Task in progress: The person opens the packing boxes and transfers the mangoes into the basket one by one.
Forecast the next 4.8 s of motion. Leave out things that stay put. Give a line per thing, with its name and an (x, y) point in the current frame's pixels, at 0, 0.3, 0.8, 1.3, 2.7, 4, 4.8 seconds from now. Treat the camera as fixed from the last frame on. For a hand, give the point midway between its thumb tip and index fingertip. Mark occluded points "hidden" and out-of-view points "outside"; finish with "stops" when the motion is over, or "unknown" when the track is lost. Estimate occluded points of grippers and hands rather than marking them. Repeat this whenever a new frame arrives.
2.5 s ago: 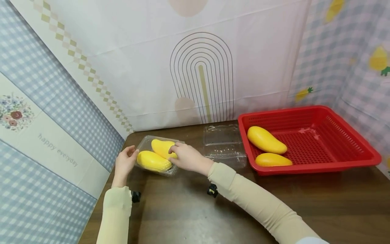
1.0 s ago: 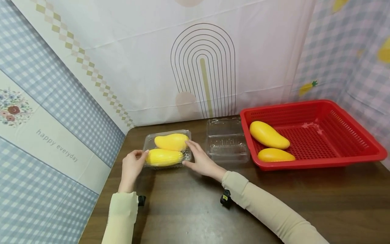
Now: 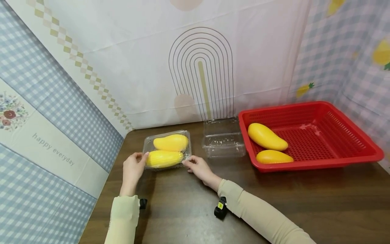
left hand: (147, 153) (148, 153) (153, 150) (185, 154) (188, 150) stops

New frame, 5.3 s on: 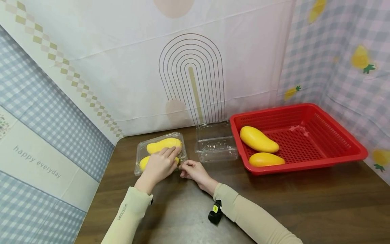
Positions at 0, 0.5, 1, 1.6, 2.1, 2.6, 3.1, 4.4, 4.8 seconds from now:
left hand: (180, 154) (169, 157) (165, 156) (165, 157) (163, 159) (158, 157) (158, 155) (146, 146) (127, 139)

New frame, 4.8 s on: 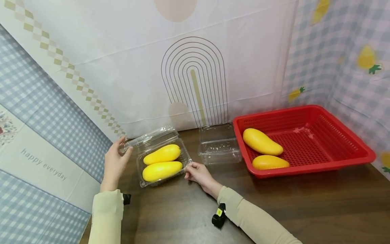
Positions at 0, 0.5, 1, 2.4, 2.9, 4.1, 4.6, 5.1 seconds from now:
yellow mango: (163, 154) (162, 155) (167, 153) (150, 165) stops
left hand: (130, 142) (137, 156) (148, 152) (146, 159) (147, 160) (148, 161) stops
right hand: (186, 170) (187, 170) (187, 170) (175, 169) (171, 162) (166, 170) (165, 168) (165, 166)

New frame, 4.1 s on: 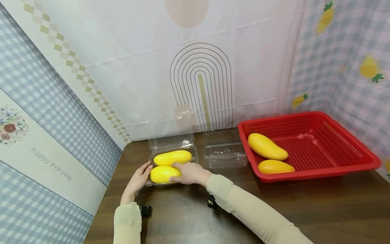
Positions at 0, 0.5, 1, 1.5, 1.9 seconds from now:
yellow mango: (168, 175) (167, 175) (167, 175) (169, 169) (174, 159)
right hand: (171, 172) (170, 170) (171, 168) (173, 164) (179, 154)

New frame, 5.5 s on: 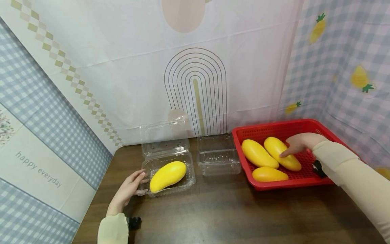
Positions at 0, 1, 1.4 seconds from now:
right hand: (284, 150) (248, 127) (228, 128)

